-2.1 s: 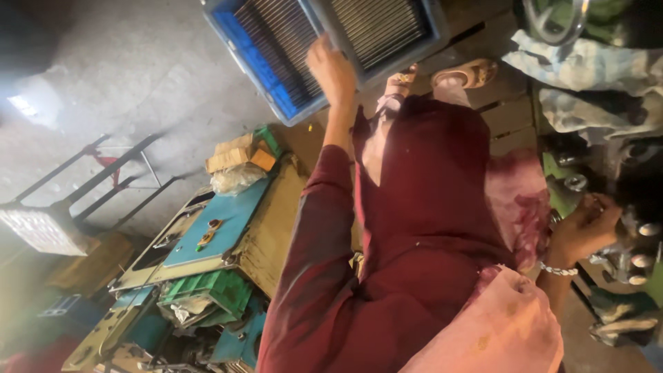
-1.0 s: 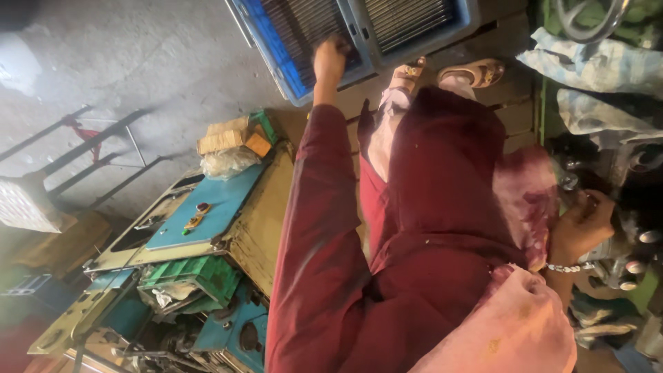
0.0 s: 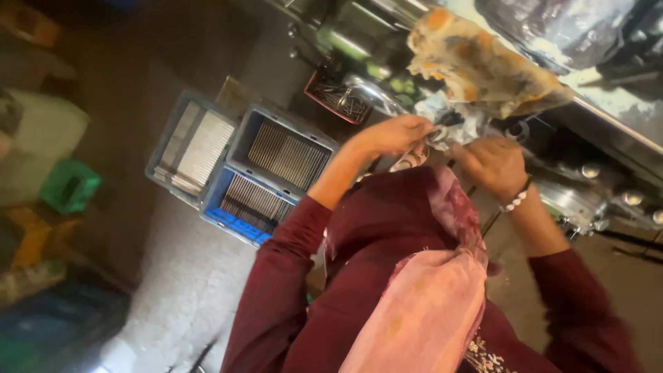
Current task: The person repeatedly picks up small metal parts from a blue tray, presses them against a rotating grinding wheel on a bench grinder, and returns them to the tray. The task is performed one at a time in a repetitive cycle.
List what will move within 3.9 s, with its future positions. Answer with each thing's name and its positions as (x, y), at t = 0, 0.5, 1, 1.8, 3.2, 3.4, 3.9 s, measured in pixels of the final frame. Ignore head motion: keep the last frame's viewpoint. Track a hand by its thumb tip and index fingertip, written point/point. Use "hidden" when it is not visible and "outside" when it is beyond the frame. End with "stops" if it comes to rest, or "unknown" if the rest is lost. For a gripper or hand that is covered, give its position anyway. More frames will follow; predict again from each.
thin steel rod: (423, 140) (460, 136) (517, 120) hidden outside outside outside
small steel clamp collar: (439, 136) (482, 135) (544, 114) hidden outside hidden hidden
left hand: (430, 127)/(431, 141) (472, 139)/(479, 137) (528, 118)/(538, 106) (564, 195)/(592, 178) outside outside outside
right hand: (456, 153)/(452, 146) (499, 167)/(486, 152) (542, 140)/(554, 141) (520, 179)/(513, 182) outside outside outside

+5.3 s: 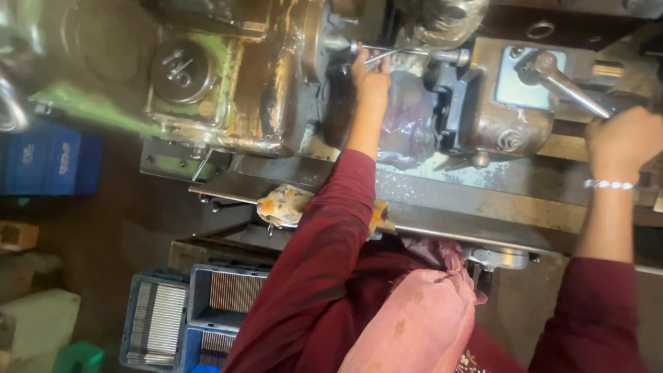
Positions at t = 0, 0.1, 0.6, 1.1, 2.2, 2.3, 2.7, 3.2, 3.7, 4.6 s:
thin steel rod: (381, 56) (379, 53) (383, 49) (374, 88) (253, 260) (251, 272) (235, 299) (182, 325) (243, 334) (247, 263)
steel tailstock lever with black knob: (576, 93) (577, 89) (589, 80) (601, 78) stops
small steel clamp collar: hidden hidden hidden hidden (255, 250) (254, 265) (239, 293) (212, 326) (236, 287) hidden
small hex key: hidden hidden hidden hidden hidden (279, 259) (265, 282) hidden hidden hidden
left hand: (360, 47)/(364, 44) (359, 47)/(365, 45) (356, 48)/(363, 43) (348, 55)/(358, 52) (268, 248)/(261, 248) (267, 261)/(264, 264) (250, 286)/(244, 291) (216, 317)/(213, 324) (233, 291)/(242, 293) (253, 266)/(252, 257)
right hand: (606, 118)/(620, 120) (608, 122)/(620, 123) (618, 105)/(662, 86) (601, 269)/(597, 267) (299, 246)/(294, 253) (285, 255)/(280, 264) (273, 272)/(268, 281) (246, 299)/(252, 312) (240, 288)/(244, 285) (373, 286)/(378, 287)

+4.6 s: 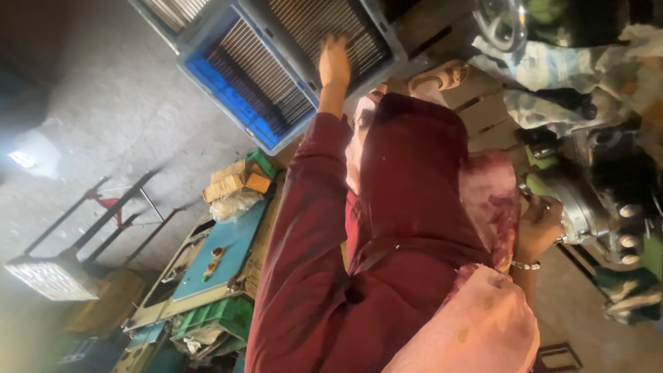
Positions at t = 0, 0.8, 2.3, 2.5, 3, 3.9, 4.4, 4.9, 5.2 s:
thin steel rod: hidden hidden (522, 205) (564, 219) (649, 270) outside outside outside outside
small steel clamp collar: hidden hidden (561, 216) (582, 240) (636, 321) outside outside outside outside
left hand: (342, 54)/(347, 39) (311, 99)/(309, 84) (566, 186)/(528, 209) (595, 209)/(574, 212) (629, 334)/(648, 306) outside outside outside outside
right hand: (538, 199)/(541, 201) (576, 207)/(579, 210) (564, 238)/(584, 242) (584, 256)/(613, 263) (610, 269)/(584, 273) outside outside outside outside

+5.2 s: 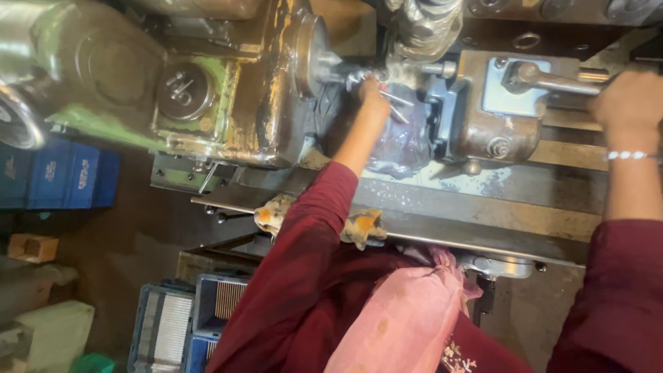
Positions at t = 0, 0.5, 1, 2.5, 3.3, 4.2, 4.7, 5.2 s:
thin steel rod: (392, 108) (389, 86) (380, 93) (380, 77) (382, 66) (383, 79) (361, 120) (232, 251)
thin steel rod: (392, 96) (382, 78) (373, 83) (377, 71) (388, 61) (390, 61) (390, 61) hidden
small steel clamp collar: (345, 76) (347, 95) (339, 96) (337, 88) (339, 87) hidden hidden (232, 247)
small steel clamp collar: (355, 79) (360, 70) (355, 74) (348, 60) (347, 58) (349, 60) (349, 60) hidden
left hand: (372, 68)/(374, 68) (366, 76)/(365, 71) (360, 78)/(358, 74) (356, 63)/(357, 64) (354, 62)/(357, 57) (349, 66)/(357, 55) (345, 72)/(342, 74) (253, 226)/(249, 227)
right hand: (598, 103)/(618, 106) (588, 100)/(605, 96) (596, 103)/(611, 102) (580, 89)/(596, 81) (586, 117)/(596, 121) (601, 110)/(650, 106) (509, 240)/(517, 225) (421, 238)/(421, 241)

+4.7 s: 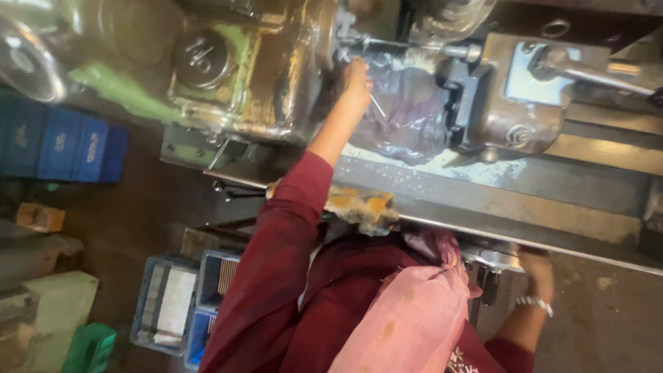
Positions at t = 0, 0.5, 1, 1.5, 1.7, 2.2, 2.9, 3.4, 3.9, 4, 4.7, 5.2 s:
thin steel rod: (373, 103) (246, 217) (275, 235) (267, 244) (263, 252) (220, 268) (298, 274) hidden hidden hidden hidden hidden
thin steel rod: hidden hidden hidden hidden hidden hidden hidden hidden hidden hidden (292, 271) (230, 296)
small steel clamp collar: hidden (245, 214) (274, 233) (266, 244) (263, 251) (253, 274) (291, 232) hidden hidden hidden hidden hidden
small hex key: hidden hidden (300, 224) (296, 235) (290, 240) hidden hidden hidden hidden hidden hidden hidden
left hand: (359, 53)/(356, 56) (261, 201)/(256, 202) (290, 219)/(284, 232) (278, 229)/(271, 245) (275, 239)/(268, 250) (258, 263)/(251, 269) (283, 235)/(301, 234) (304, 221)/(304, 214) (295, 233)/(293, 231) (279, 254)/(272, 251) (295, 275)/(294, 268) (235, 298)/(235, 297)
right hand: (514, 232)/(522, 218) (426, 227)/(425, 229) (307, 220)/(305, 229) (303, 227)/(296, 236) (296, 234)/(290, 241) (278, 247)/(289, 260) (292, 232)/(295, 227) (386, 222)/(392, 220) (409, 232)/(411, 228) (417, 233)/(419, 230) (412, 238)/(412, 235) (358, 239)/(360, 235)

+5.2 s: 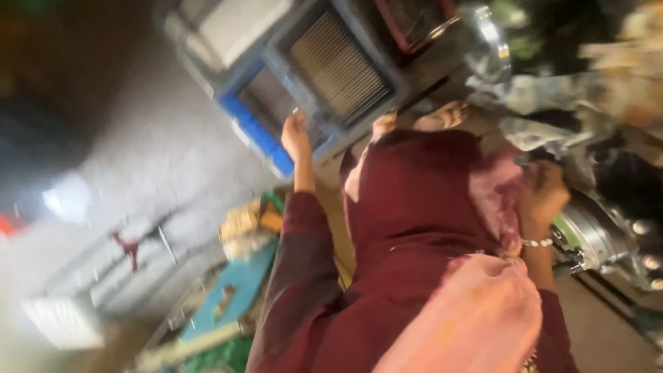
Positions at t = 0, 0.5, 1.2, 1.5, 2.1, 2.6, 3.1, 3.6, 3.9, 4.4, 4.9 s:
thin steel rod: (296, 112) (542, 121) (586, 169) (603, 170) outside outside outside outside outside outside outside
small steel clamp collar: hidden (559, 121) (601, 173) (619, 171) outside outside outside outside outside outside outside
left hand: (302, 118)/(300, 116) (524, 127)/(537, 106) (595, 176)/(599, 168) (610, 172)/(623, 166) (657, 255)/outside outside outside outside outside outside outside
right hand: (532, 167)/(537, 165) (579, 147)/(587, 145) (604, 222)/(620, 205) (641, 224)/outside (611, 216)/(600, 232) outside (611, 256)/(628, 276) outside outside outside outside

